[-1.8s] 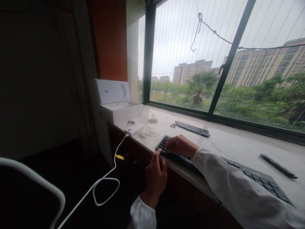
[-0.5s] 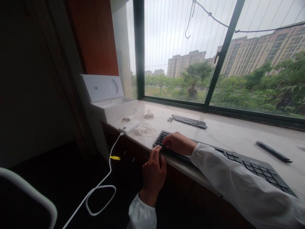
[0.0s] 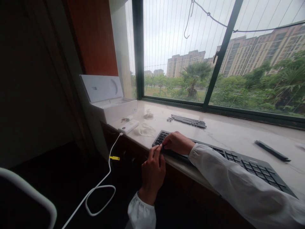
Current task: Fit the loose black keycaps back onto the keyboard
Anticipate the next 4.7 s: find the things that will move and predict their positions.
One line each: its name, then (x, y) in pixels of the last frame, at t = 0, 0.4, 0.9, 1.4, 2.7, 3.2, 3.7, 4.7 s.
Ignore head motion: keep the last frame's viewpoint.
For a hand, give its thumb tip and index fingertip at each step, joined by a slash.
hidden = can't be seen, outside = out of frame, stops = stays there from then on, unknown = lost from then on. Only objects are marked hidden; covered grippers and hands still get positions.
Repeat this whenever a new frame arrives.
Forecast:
left hand: (161, 155)/(162, 146) (163, 155)/(164, 146) (163, 154)/(165, 146) (163, 155)/(164, 146) (164, 156)/(166, 146) (167, 156)/(170, 149) stops
right hand: (166, 147)/(163, 147) (166, 146)/(164, 146) (164, 145)/(164, 145) (165, 145)/(164, 145) (168, 141)/(166, 141) (175, 131)/(175, 131) (177, 125)/(177, 124) (171, 120)/(172, 119)

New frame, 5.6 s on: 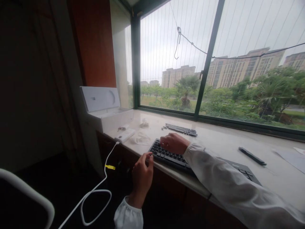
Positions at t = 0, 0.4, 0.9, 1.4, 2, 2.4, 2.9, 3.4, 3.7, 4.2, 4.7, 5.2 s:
black keycap: (161, 140) (156, 152) (152, 150) (152, 153) (153, 152) (153, 152) (153, 152) (153, 153) (152, 154) (153, 152) stops
left hand: (151, 156)/(152, 154) (158, 155)/(154, 152) (154, 153)/(151, 151) (155, 153)/(154, 150) (154, 152)/(155, 151) (153, 154)/(154, 152) (149, 158)/(153, 152) (148, 160)/(152, 153) (148, 160)/(152, 153) (151, 166)/(154, 154) stops
right hand: (163, 146)/(161, 146) (159, 154)/(160, 155) (156, 148)/(155, 149) (157, 151)/(154, 151) (156, 152)/(154, 150) (157, 155)/(153, 152) (157, 152)/(152, 153) (156, 152)/(151, 153) (155, 152)/(152, 154) (156, 152)/(154, 154) (156, 152)/(156, 150) (156, 152)/(158, 151)

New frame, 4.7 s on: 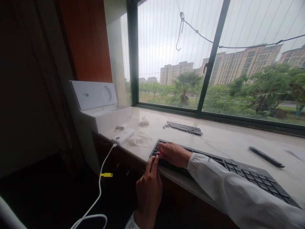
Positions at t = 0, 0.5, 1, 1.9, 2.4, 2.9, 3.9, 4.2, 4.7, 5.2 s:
right hand: (159, 156)/(160, 154) (160, 155)/(163, 155) (160, 157)/(165, 153) (160, 155)/(168, 149) (159, 155)/(167, 150) (159, 155)/(167, 149) (161, 154)/(166, 153) (160, 156)/(164, 154) stops

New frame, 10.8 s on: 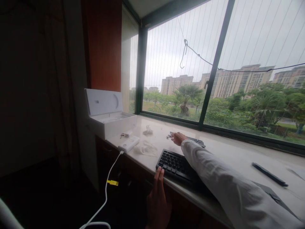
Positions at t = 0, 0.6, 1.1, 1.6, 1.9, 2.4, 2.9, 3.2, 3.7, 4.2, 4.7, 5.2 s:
black keycap: (169, 135) (165, 142) (161, 148) (159, 166) (159, 166) (159, 166) stops
left hand: (160, 189)/(163, 170) (160, 191)/(163, 170) (160, 190)/(163, 171) (162, 191)/(163, 170) (162, 192)/(163, 171) (162, 192)/(163, 171) (162, 192)/(163, 171) (163, 192)/(163, 171) (163, 192)/(163, 171) (162, 192)/(163, 171) (162, 191)/(163, 170) (158, 183)/(159, 165)
right hand: (171, 139)/(172, 138) (164, 136)/(165, 134) (162, 150)/(160, 149) (163, 164)/(160, 163) (164, 164)/(159, 164) (163, 168)/(159, 163) stops

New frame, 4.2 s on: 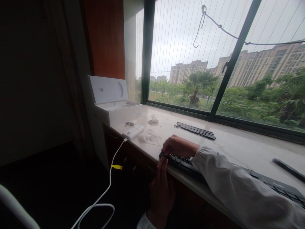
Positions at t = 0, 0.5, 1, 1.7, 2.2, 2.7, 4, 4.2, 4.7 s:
left hand: (165, 179)/(167, 160) (165, 178)/(166, 159) (160, 171)/(163, 154) (159, 165)/(163, 154) (160, 165)/(161, 153) (160, 165)/(161, 153) (160, 167)/(163, 153) (161, 167)/(164, 155) (159, 165)/(163, 156)

